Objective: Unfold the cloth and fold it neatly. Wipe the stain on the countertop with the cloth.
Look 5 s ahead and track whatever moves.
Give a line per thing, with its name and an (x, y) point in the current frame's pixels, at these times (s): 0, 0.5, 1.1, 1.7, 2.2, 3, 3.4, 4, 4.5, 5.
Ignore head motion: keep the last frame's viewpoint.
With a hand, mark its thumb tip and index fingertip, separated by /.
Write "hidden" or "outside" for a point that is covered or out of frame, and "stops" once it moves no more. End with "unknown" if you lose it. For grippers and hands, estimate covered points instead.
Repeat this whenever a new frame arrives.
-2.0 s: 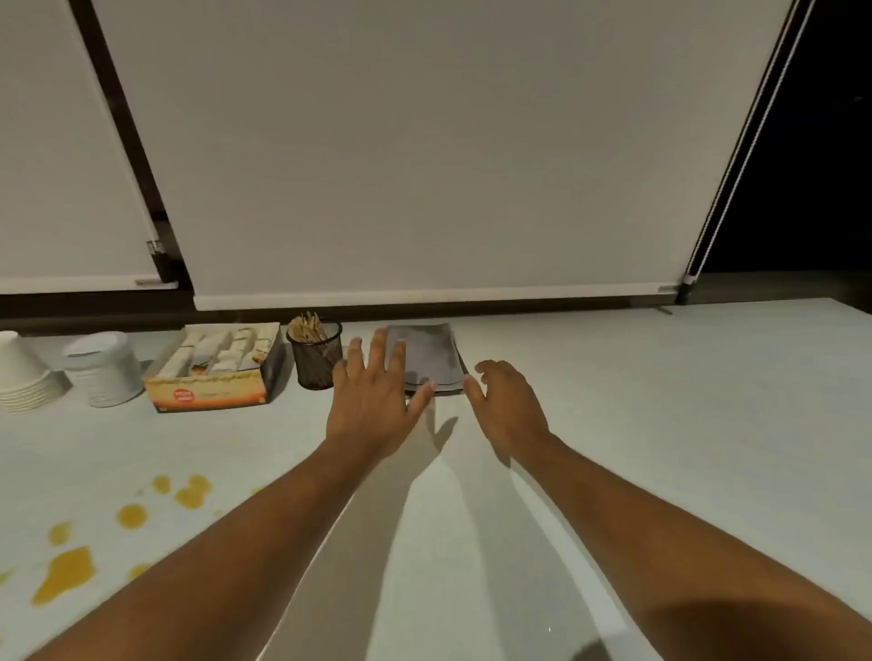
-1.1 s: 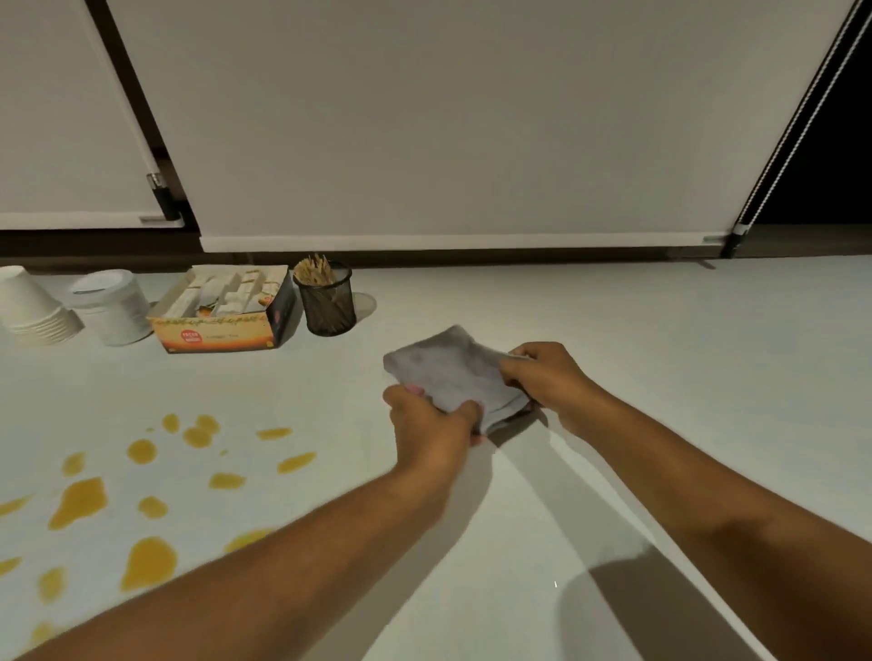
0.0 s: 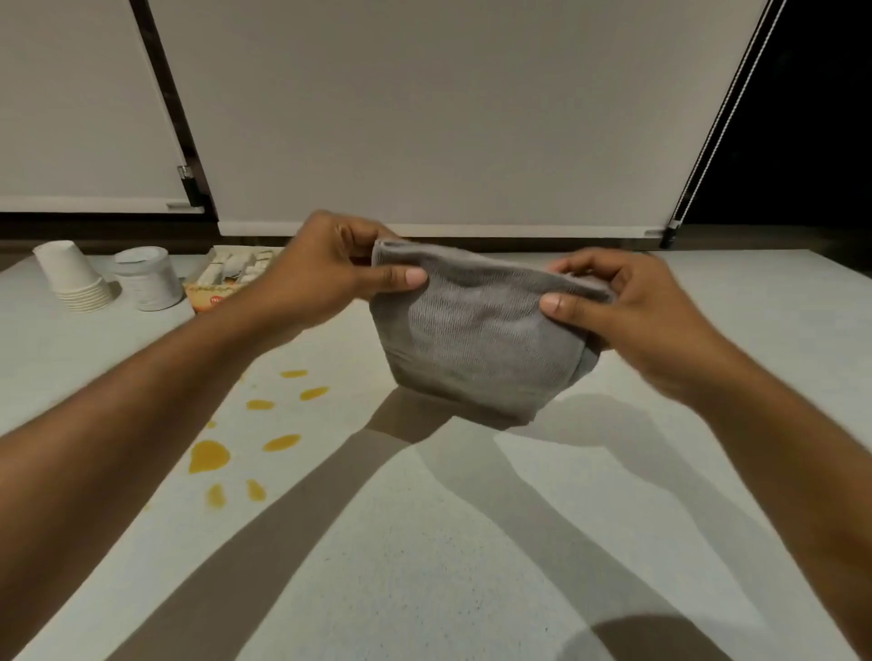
gray cloth: (480, 334) (444, 425) (440, 477) (431, 470) (398, 474) (197, 467) (133, 496) (170, 474) (220, 417) (196, 472)
left hand: (420, 276)/(421, 264) (395, 324)/(399, 316) (353, 503)/(378, 484) (360, 507)/(381, 487) (357, 386)/(380, 375) outside outside outside outside outside
right hand: (543, 304)/(543, 278) (495, 327)/(489, 310) (513, 514)/(493, 499) (495, 504)/(472, 501) (384, 448)/(378, 439) (201, 427)/(226, 412) (114, 472)/(192, 451) (153, 456)/(187, 418) (204, 394)/(224, 364) (195, 446)/(217, 406)

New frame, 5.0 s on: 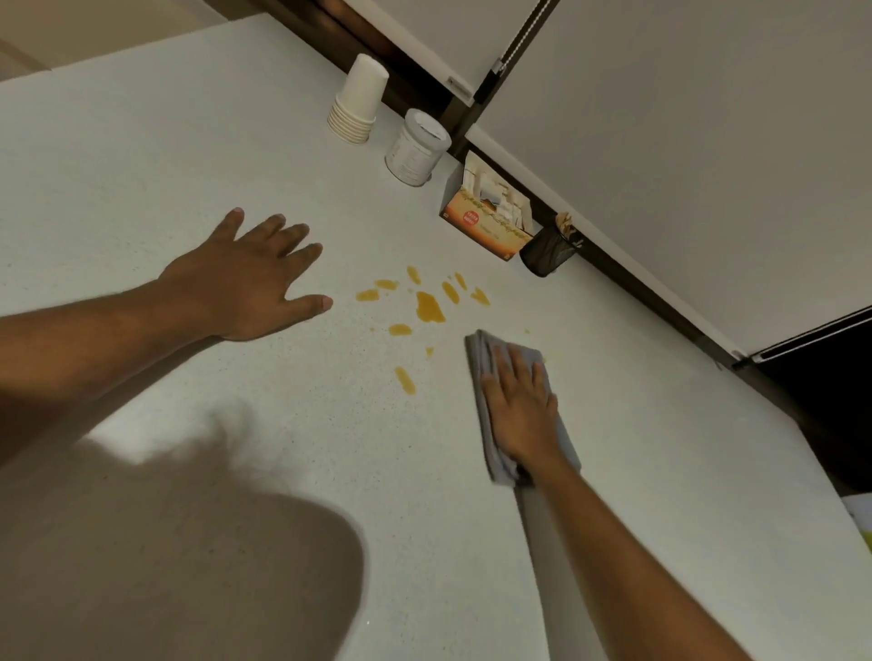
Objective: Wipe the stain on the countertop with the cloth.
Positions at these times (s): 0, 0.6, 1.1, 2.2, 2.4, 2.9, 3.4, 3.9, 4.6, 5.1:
gray cloth: (520, 406) (542, 430) (502, 414) (501, 321) (477, 303) (462, 343) (408, 408) (389, 398) (377, 441) (359, 328)
left hand: (328, 297)/(317, 239) (327, 296)/(317, 238) (327, 297)/(313, 240) (326, 293)/(315, 239) (329, 297)/(315, 242) (327, 297)/(316, 244) (255, 348)/(247, 270) (255, 346)/(250, 266) (249, 349)/(241, 269) (257, 349)/(250, 267)
right hand: (493, 373)/(501, 342) (517, 400)/(526, 368) (470, 382)/(470, 344) (482, 289)/(480, 266) (451, 277)/(450, 254) (433, 309)/(430, 279) (364, 384)/(355, 334) (344, 370)/(334, 323) (329, 421)/(320, 362) (310, 298)/(307, 260)

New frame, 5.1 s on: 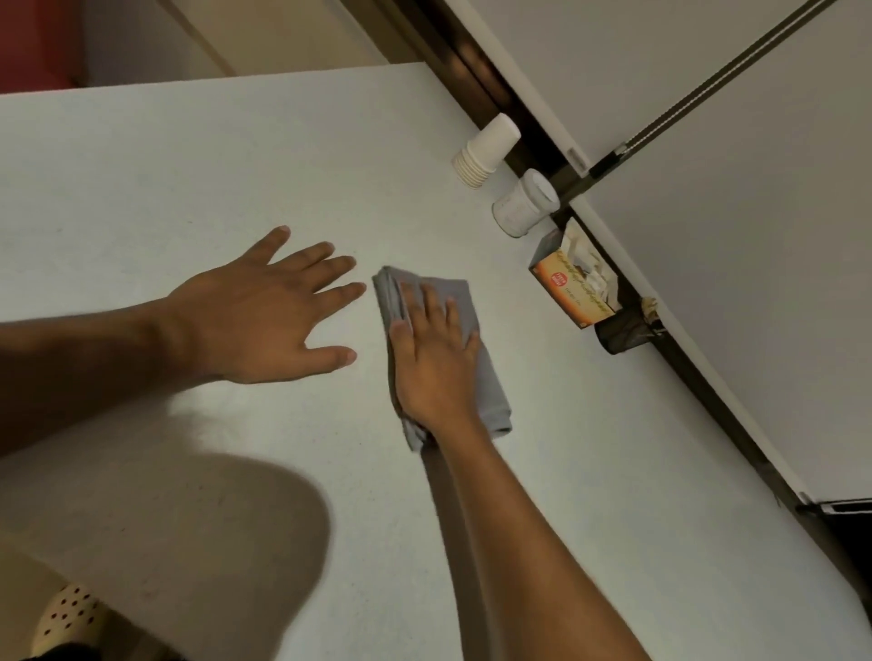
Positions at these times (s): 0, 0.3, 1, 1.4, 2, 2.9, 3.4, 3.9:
gray cloth: (440, 354) (544, 381) (550, 363) (444, 341) (414, 289) (427, 436) (444, 443) (472, 425)
left hand: (356, 349)/(364, 274) (354, 348)/(364, 273) (358, 342)/(369, 273) (358, 343)/(367, 275) (358, 347)/(365, 277) (352, 330)/(368, 273) (298, 342)/(316, 268) (294, 338)/(309, 271)
right hand: (406, 315)/(411, 280) (543, 350)/(551, 337) (546, 329)/(553, 321) (414, 301)/(413, 271) (381, 251)/(375, 216) (398, 388)/(414, 341) (415, 395)/(430, 348) (440, 382)/(448, 344)

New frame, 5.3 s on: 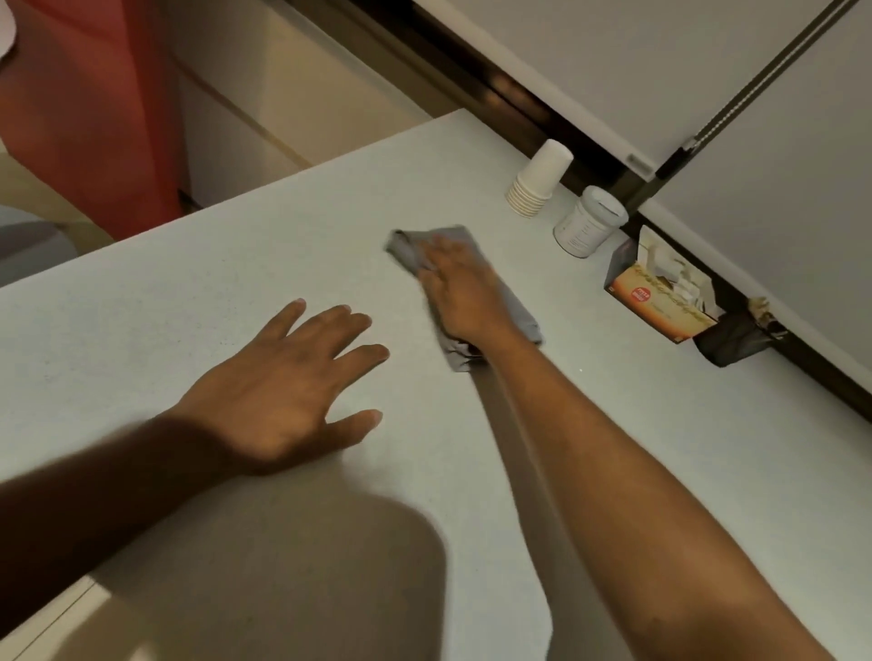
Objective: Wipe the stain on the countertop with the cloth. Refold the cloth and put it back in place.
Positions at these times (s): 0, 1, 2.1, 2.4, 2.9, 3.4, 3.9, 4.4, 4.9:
gray cloth: (463, 294) (532, 468) (511, 558) (584, 564) (773, 401) (703, 591) (684, 572) (605, 480) (628, 485)
left hand: (385, 405)/(392, 339) (381, 412)/(386, 349) (527, 503)/(556, 438) (578, 403)/(605, 395) (781, 251)/(812, 234) (624, 628)/(610, 599) (578, 498)/(606, 494) (578, 401)/(576, 372) (617, 557)/(599, 551)
right hand: (425, 270)/(417, 245) (485, 434)/(481, 384) (518, 588)/(541, 513) (698, 581)/(689, 587) outside outside (765, 644)/(768, 634) (671, 474)/(682, 472) (665, 573)/(639, 532)

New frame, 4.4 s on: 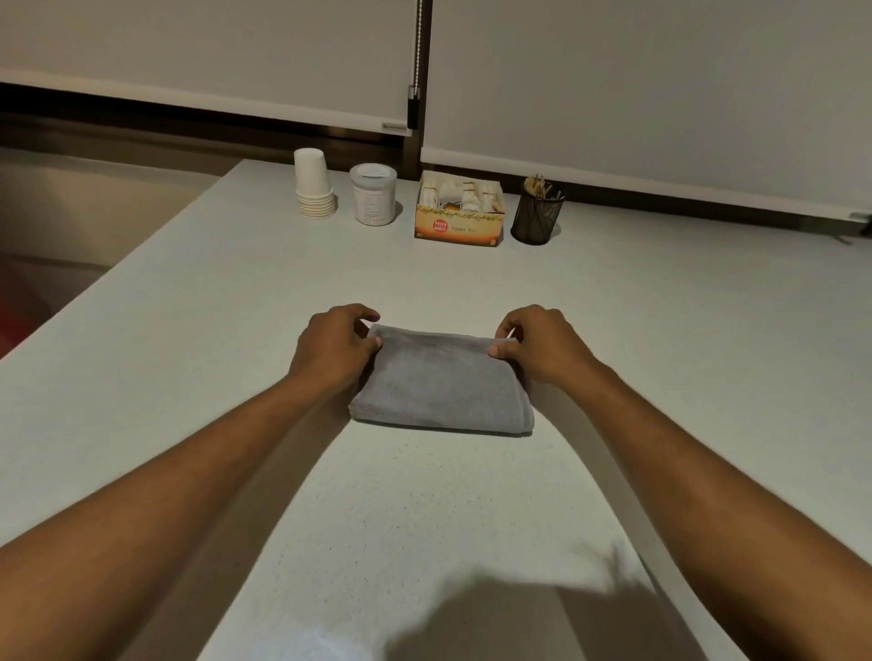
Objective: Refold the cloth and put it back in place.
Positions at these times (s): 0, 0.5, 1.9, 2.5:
gray cloth: (441, 382) (434, 375) (670, 343) (673, 248)
left hand: (380, 336)/(375, 315) (404, 428)/(399, 432) (663, 316)/(654, 312) (661, 240)/(639, 218)
right hand: (488, 348)/(499, 342) (483, 421)/(461, 404) (700, 324)/(697, 305) (695, 231)/(699, 222)

